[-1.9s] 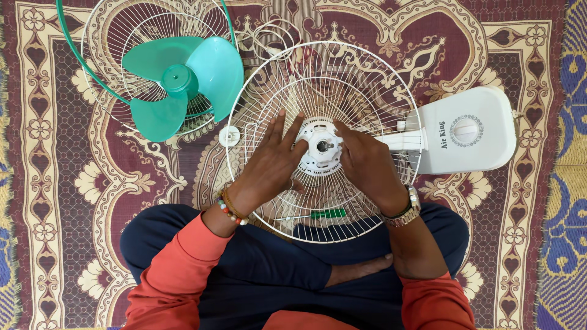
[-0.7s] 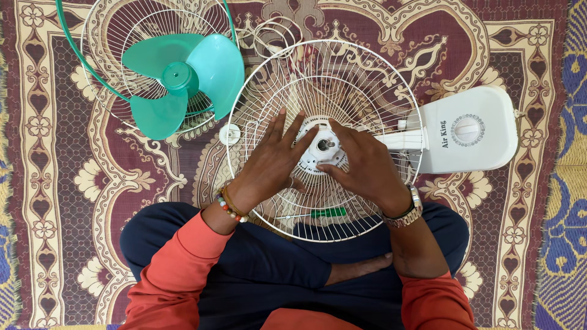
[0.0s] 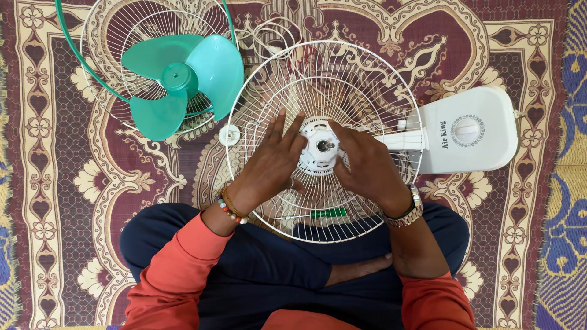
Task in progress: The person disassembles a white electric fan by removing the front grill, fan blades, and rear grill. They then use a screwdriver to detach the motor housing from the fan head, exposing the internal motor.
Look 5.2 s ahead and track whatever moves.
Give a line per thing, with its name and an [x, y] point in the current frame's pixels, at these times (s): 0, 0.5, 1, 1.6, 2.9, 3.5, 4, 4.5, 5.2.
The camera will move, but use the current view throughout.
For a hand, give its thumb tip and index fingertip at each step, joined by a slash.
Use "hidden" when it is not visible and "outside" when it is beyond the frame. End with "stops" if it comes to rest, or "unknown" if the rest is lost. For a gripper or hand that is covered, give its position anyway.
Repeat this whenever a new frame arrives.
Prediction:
left hand: [301, 193]/[305, 141] [302, 194]/[309, 129] [302, 194]/[313, 129] [302, 194]/[308, 136] [302, 194]/[311, 130] [301, 194]/[304, 141] [301, 194]/[311, 131] [301, 194]/[311, 128] [301, 194]/[306, 137]
right hand: [336, 158]/[333, 119] [332, 161]/[331, 122] [322, 167]/[333, 120] [341, 155]/[331, 120] [324, 165]/[332, 121] [337, 161]/[328, 118] [327, 165]/[327, 123] [328, 167]/[330, 121] [336, 163]/[331, 119]

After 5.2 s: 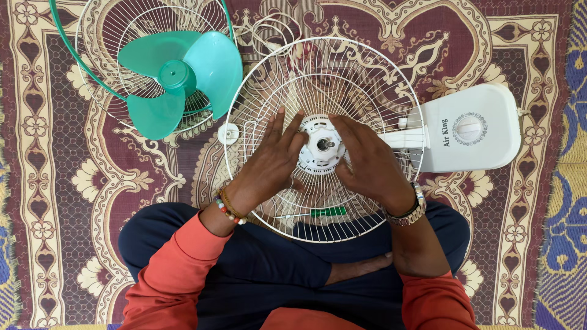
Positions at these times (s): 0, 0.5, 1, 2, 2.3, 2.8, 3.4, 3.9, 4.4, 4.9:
white plastic lock nut: [324, 144] [323, 144] [323, 144] [325, 143] [323, 144] [323, 145] [323, 143] [328, 143] [371, 134] [342, 166]
left hand: [302, 191]/[306, 134] [301, 190]/[313, 124] [300, 191]/[316, 123] [300, 189]/[322, 126] [302, 190]/[310, 134] [301, 190]/[307, 135] [300, 191]/[307, 123] [300, 192]/[306, 126] [299, 191]/[317, 132] [301, 185]/[307, 137]
right hand: [338, 161]/[333, 116] [322, 168]/[331, 119] [326, 162]/[331, 116] [319, 163]/[333, 114] [340, 161]/[334, 115] [340, 163]/[333, 116] [320, 164]/[330, 124] [326, 161]/[338, 124] [360, 151]/[387, 113] [338, 180]/[356, 141]

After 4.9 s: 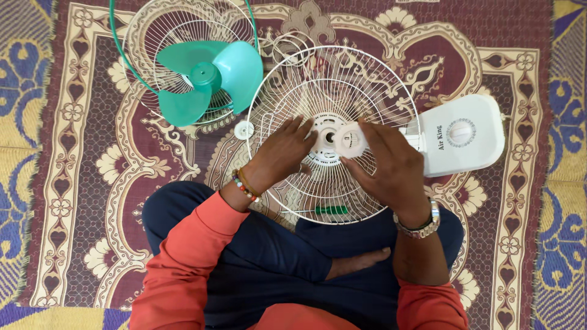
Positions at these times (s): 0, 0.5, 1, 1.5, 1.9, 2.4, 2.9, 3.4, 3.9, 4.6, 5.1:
white plastic lock nut: [349, 140] [318, 171] [212, 113] [244, 143] [245, 140] stops
white wire rear fan grill: [332, 136] [332, 136] [332, 136] [332, 136] [332, 136] [321, 126] [326, 125] [328, 126] [331, 121] [335, 118] [209, 21]
left hand: [308, 175]/[317, 131] [315, 164]/[320, 149] [213, 107]/[211, 97] [244, 139]/[244, 131] [236, 128]/[238, 127] [236, 94]/[249, 106] [245, 102]/[267, 98] [250, 106]/[272, 101] [250, 108]/[272, 95] [223, 115]/[263, 96] [175, 108]/[198, 83]
right hand: [344, 157]/[361, 121] [316, 190]/[328, 155] [384, 175]/[403, 160] [423, 132]/[431, 122] [420, 144]/[427, 134] [424, 140]/[423, 119] [437, 138]/[412, 112] [439, 129]/[408, 103] [448, 126]/[417, 96] [432, 131]/[391, 108] [428, 135]/[382, 114]

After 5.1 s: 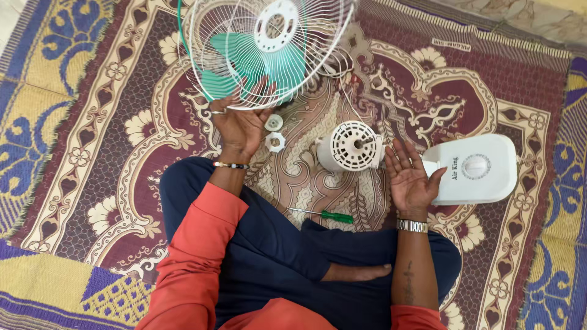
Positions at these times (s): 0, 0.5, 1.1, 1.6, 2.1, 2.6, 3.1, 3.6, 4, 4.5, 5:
white wire rear fan grill: [274, 27] [243, 46] [241, 51] [233, 48] stops
green-handled screwdriver: [325, 215] [325, 215] [325, 215] [325, 215] [325, 215] [325, 215] [314, 210] [326, 204] [337, 199] [341, 187] [334, 187]
left hand: [226, 96]/[250, 78] [240, 90]/[243, 89] [244, 82]/[228, 86] [289, 120]/[286, 100] [333, 170]/[333, 119] [342, 163]/[341, 115] [345, 158]/[344, 111] [334, 166]/[338, 112] [326, 150]/[324, 126] [326, 147]/[326, 146] [334, 145]/[325, 142]
right hand: [448, 170]/[405, 144] [440, 164]/[399, 139] [437, 164]/[397, 140] [432, 164]/[394, 142] [390, 159]/[383, 162] [332, 197]/[333, 196] [315, 213]/[314, 200] [317, 210]/[321, 201] [332, 186]/[331, 187] [341, 177]/[344, 178] [345, 174]/[342, 176]

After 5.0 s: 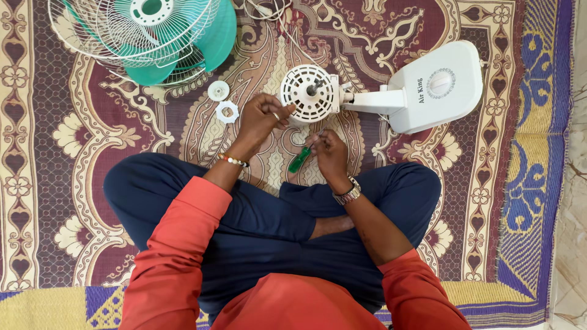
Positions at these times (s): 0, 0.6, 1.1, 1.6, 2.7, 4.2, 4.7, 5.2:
green-handled screwdriver: [306, 151] [307, 144] [311, 140] [318, 138] [301, 165] [284, 146] [279, 145] [274, 170]
left hand: [293, 108]/[283, 105] [311, 131]/[283, 64] [310, 123]/[296, 68] [309, 127]/[292, 69] [304, 131]/[291, 69] [297, 124]/[288, 68] [292, 126]/[292, 71] [292, 128]/[293, 71]
right hand: [314, 135]/[312, 137] [315, 130]/[312, 131] [319, 127]/[316, 125] [324, 124]/[324, 124] [301, 149]/[303, 156] [288, 132]/[285, 133] [285, 133]/[283, 136] [274, 152]/[271, 158]

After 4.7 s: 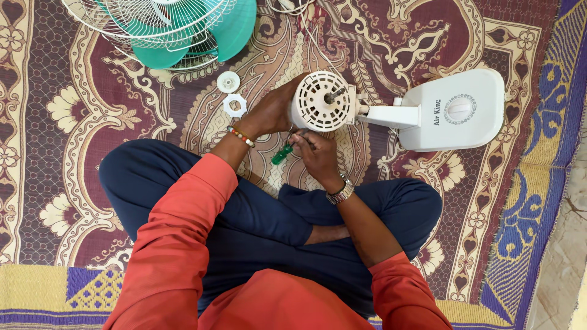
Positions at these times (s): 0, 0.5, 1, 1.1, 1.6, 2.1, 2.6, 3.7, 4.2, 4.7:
green-handled screwdriver: [288, 148] [279, 173] [289, 155] [289, 152] [281, 164] [307, 189] [367, 143] hidden [298, 174] [327, 194]
left hand: [304, 130]/[311, 74] [303, 132]/[312, 74] [305, 129]/[312, 75] [305, 127]/[312, 74] [308, 127]/[313, 76] [311, 142]/[314, 79] [317, 136]/[314, 75] [299, 101]/[293, 108] [305, 108]/[294, 116] [307, 116]/[293, 119]
right hand: [296, 137]/[292, 139] [282, 155]/[278, 160] [296, 141]/[289, 143] [297, 139]/[290, 139] [294, 144]/[287, 147] [301, 166]/[300, 175] [377, 113]/[366, 113] [347, 153]/[340, 157] [292, 178]/[293, 167] [339, 203]/[342, 190]

